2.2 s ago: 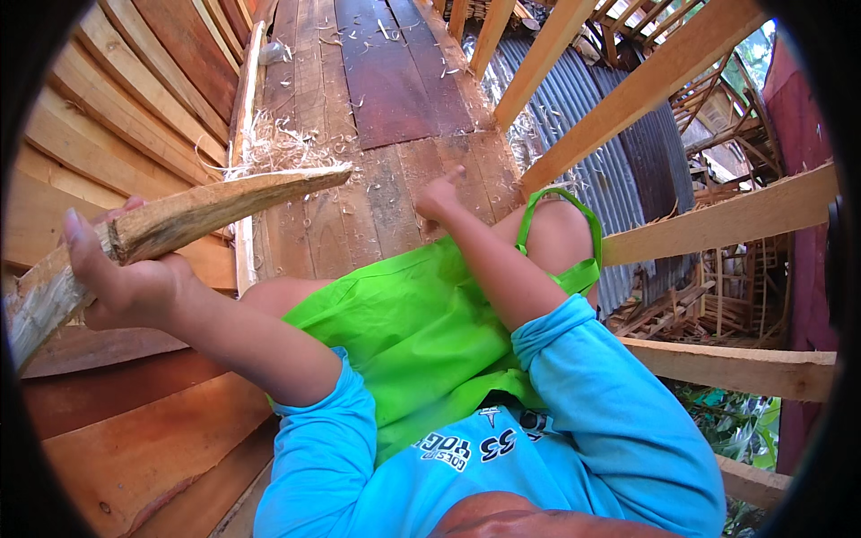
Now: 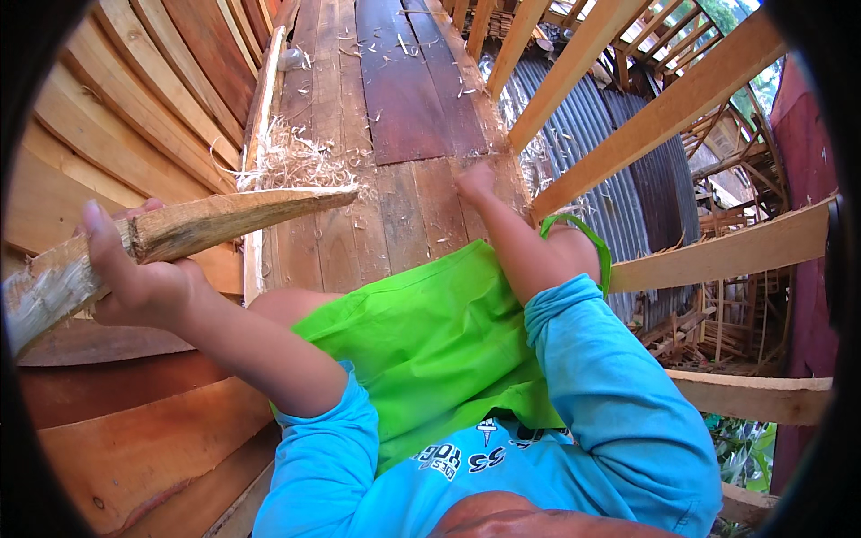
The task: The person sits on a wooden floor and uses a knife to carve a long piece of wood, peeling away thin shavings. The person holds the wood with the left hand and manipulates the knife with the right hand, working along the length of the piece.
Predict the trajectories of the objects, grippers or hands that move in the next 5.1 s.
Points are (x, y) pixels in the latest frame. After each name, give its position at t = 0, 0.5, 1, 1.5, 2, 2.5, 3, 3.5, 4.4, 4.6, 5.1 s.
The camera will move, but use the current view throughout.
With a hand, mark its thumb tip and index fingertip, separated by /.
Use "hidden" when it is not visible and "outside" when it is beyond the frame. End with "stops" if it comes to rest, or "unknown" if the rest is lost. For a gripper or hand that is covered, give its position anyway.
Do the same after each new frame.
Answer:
long tapered piece of wood: (161, 233) (169, 226) (166, 213) (163, 218) (129, 270) (129, 268) (128, 278) (123, 287) (113, 324) (116, 316) (115, 314)
knife: hidden (445, 161) (402, 147) (363, 178) (366, 179) (351, 187) (349, 213) (320, 241) (315, 140) (320, 156) (374, 110)
left hand: (91, 211)/(97, 217) (108, 195)/(116, 206) (126, 176)/(128, 187) (124, 181)/(128, 196) (82, 247)/(87, 256) (83, 244)/(89, 253) (77, 253)/(84, 262) (73, 262)/(77, 273) (59, 321)/(78, 317) (58, 310)/(81, 306) (61, 308)/(81, 307)
right hand: (457, 177)/(473, 169) (431, 174)/(436, 176) (395, 157)/(399, 156) (371, 205)/(368, 184) (371, 209)/(375, 184) (356, 208)/(355, 195) (350, 237)/(353, 226) (324, 263)/(323, 237) (338, 166)/(334, 165) (343, 155)/(329, 149) (375, 125)/(380, 110)

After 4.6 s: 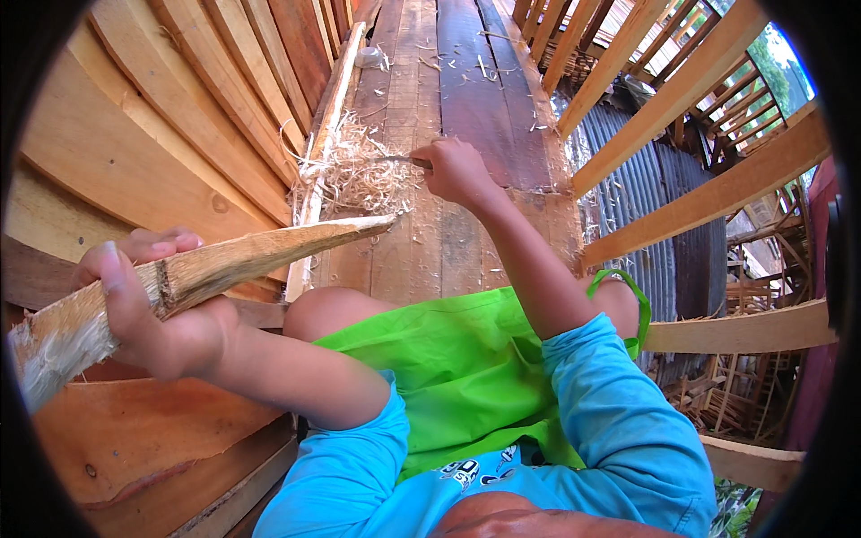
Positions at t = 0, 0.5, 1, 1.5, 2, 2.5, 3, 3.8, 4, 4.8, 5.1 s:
long tapered piece of wood: (175, 281) (173, 279) (180, 273) (176, 281) (163, 296) (169, 279) (178, 266) (208, 238) stops
knife: (405, 160) (462, 127) (459, 165) (450, 179) (427, 194) (445, 215) (440, 247) (447, 202) stops
left hand: (99, 258)/(130, 258) (104, 256)/(129, 259) (114, 243)/(132, 248) (111, 252)/(129, 255) (96, 276)/(128, 276) (91, 264)/(130, 259) (103, 249)/(143, 243) (137, 205)/(164, 211) (144, 204)/(168, 208) (129, 212)/(162, 211) (138, 204)/(171, 207)
right hand: (429, 165)/(415, 156) (461, 143)/(468, 129) (454, 181)/(460, 161) (436, 219)/(453, 189) (445, 213)/(442, 200) (470, 204)/(463, 199) (463, 227)/(452, 225) (475, 197)/(464, 192) stops

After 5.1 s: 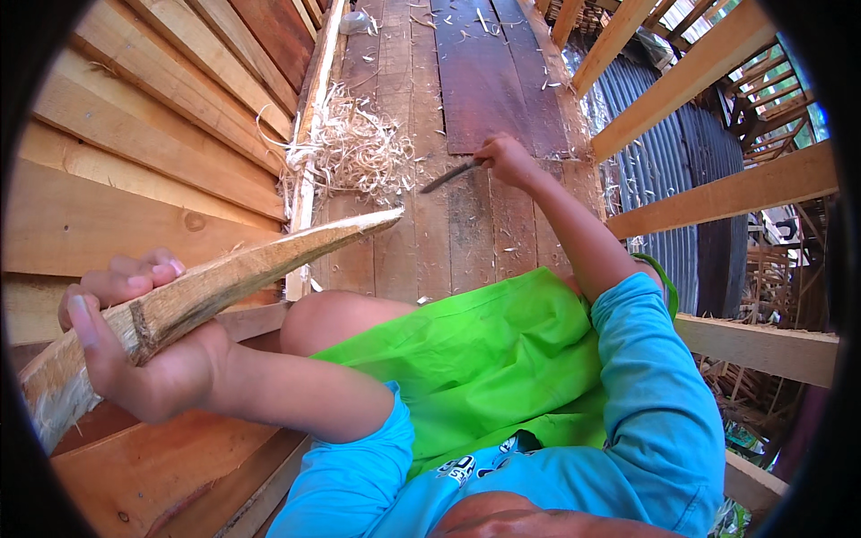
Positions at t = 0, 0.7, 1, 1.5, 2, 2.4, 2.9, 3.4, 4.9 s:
long tapered piece of wood: (159, 315) (160, 317) (161, 314) (165, 313) (162, 307) (157, 313) (160, 307) (165, 301) (308, 183)
knife: (455, 172) (467, 158) (464, 159) (466, 176) (481, 184) (442, 239) (432, 222) (472, 152) (442, 138)
left hand: (76, 316)/(110, 296) (77, 317)/(110, 299) (74, 313)/(108, 295) (79, 316)/(109, 296) (85, 298)/(111, 290) (81, 306)/(109, 296) (85, 298)/(113, 293) (83, 296)/(115, 289) (229, 124)/(239, 147)
right hand: (486, 169)/(473, 164) (502, 146)/(491, 140) (498, 152)/(484, 143) (492, 162)/(480, 159) (472, 169)/(468, 164) (437, 222)/(440, 224) (428, 206)/(424, 204) (471, 134)/(469, 139) (443, 127)/(440, 116)

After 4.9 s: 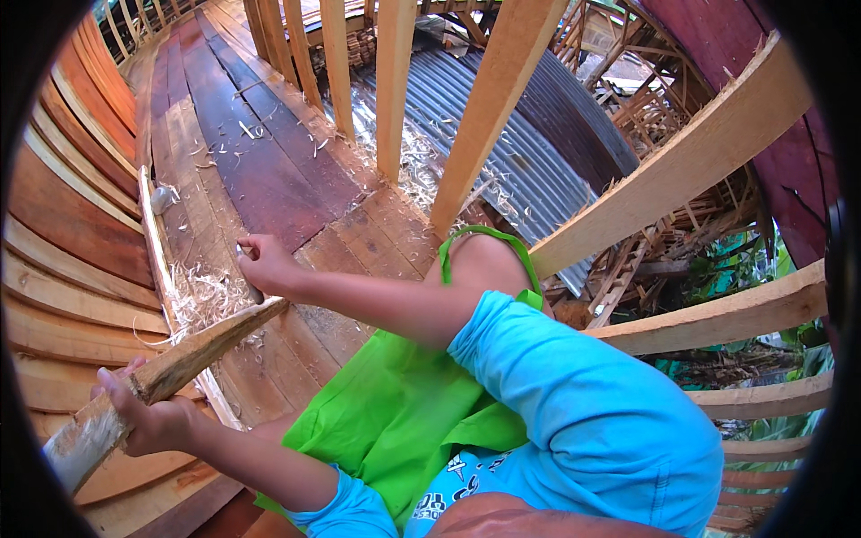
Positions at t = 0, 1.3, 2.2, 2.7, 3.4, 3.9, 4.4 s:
long tapered piece of wood: (161, 375) (141, 354) (122, 384) (119, 384) (154, 349) (173, 340) (139, 355)
knife: (248, 266) (298, 228) (246, 292) (238, 297) (220, 300) (244, 290) (216, 303)
left hand: (104, 369)/(118, 376) (105, 352)/(93, 354) (127, 362)/(110, 345) (111, 346)/(119, 353) (122, 337)/(122, 319) (127, 334)/(130, 323) (119, 339)/(126, 332)
right hand: (240, 260)/(238, 250) (309, 244)/(312, 254) (278, 297)/(278, 288) (259, 305)/(271, 307) (233, 306)/(242, 312) (251, 292)/(253, 307) (239, 305)/(256, 317)

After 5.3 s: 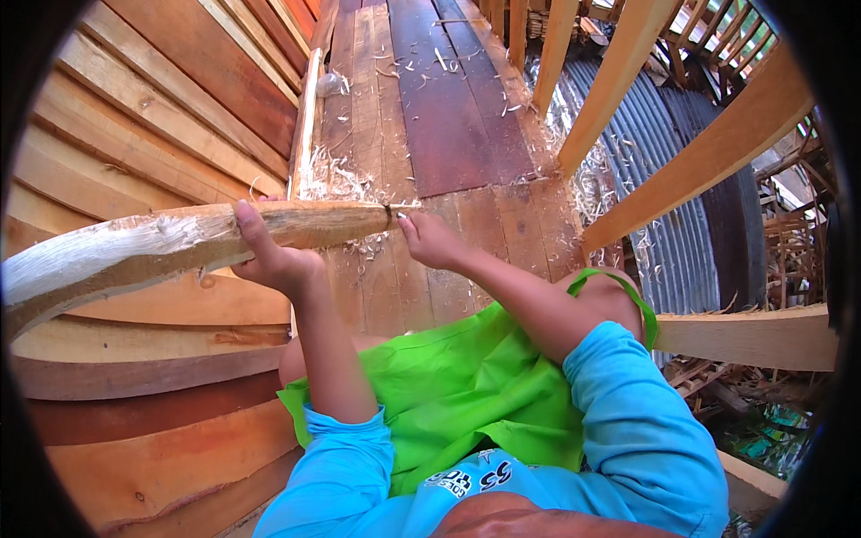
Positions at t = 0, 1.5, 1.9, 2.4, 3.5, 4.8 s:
knife: (389, 211) (365, 215) (384, 207) (395, 208) (418, 206) (369, 218)
left hand: (238, 209)/(237, 206) (232, 212)/(225, 219) (230, 216)/(226, 214) (224, 217)/(231, 208) (229, 214)/(237, 205) (236, 230)/(248, 218)
right hand: (396, 218)/(403, 233) (389, 217)/(398, 241) (396, 219)/(406, 239) (408, 219)/(420, 234) (425, 218)/(434, 235) (393, 222)/(408, 238)

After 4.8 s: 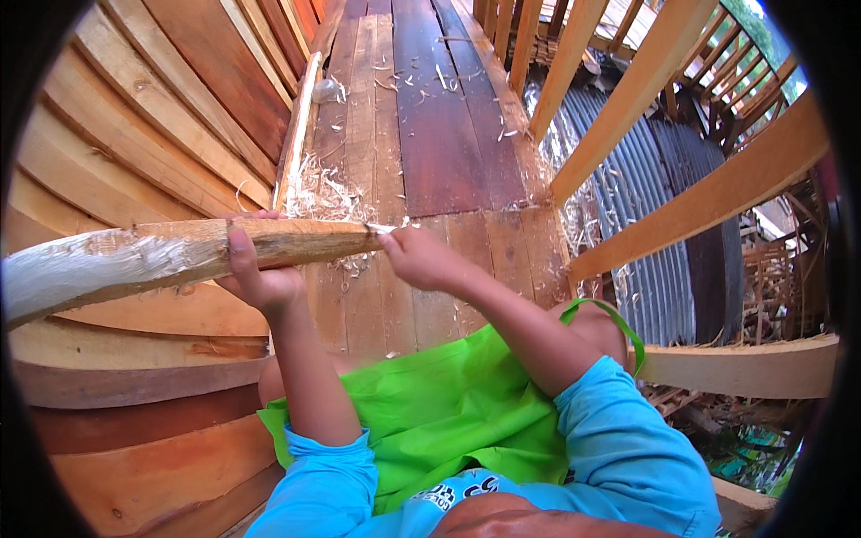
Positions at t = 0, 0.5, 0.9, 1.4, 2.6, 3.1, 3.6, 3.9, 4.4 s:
long tapered piece of wood: (209, 249) (210, 235) (206, 236) (205, 225) (212, 239) (215, 246) (221, 235) stops
knife: (369, 227) (391, 220) (386, 208) (425, 226) (419, 235) (372, 227) (423, 229) (423, 233) (430, 232)
left hand: (234, 229)/(247, 216) (256, 222)/(242, 207) (264, 219)/(236, 207) (259, 215)/(235, 201) (233, 231)/(239, 204) (227, 239)/(238, 214) (228, 230)/(244, 209) (237, 235)/(244, 211) (230, 236)/(241, 214)
right hand: (394, 234)/(406, 252) (399, 231)/(405, 247) (407, 232)/(412, 247) (420, 235)/(430, 248) (418, 238)/(429, 252) (397, 240)/(405, 251) (431, 244)/(440, 247) stops

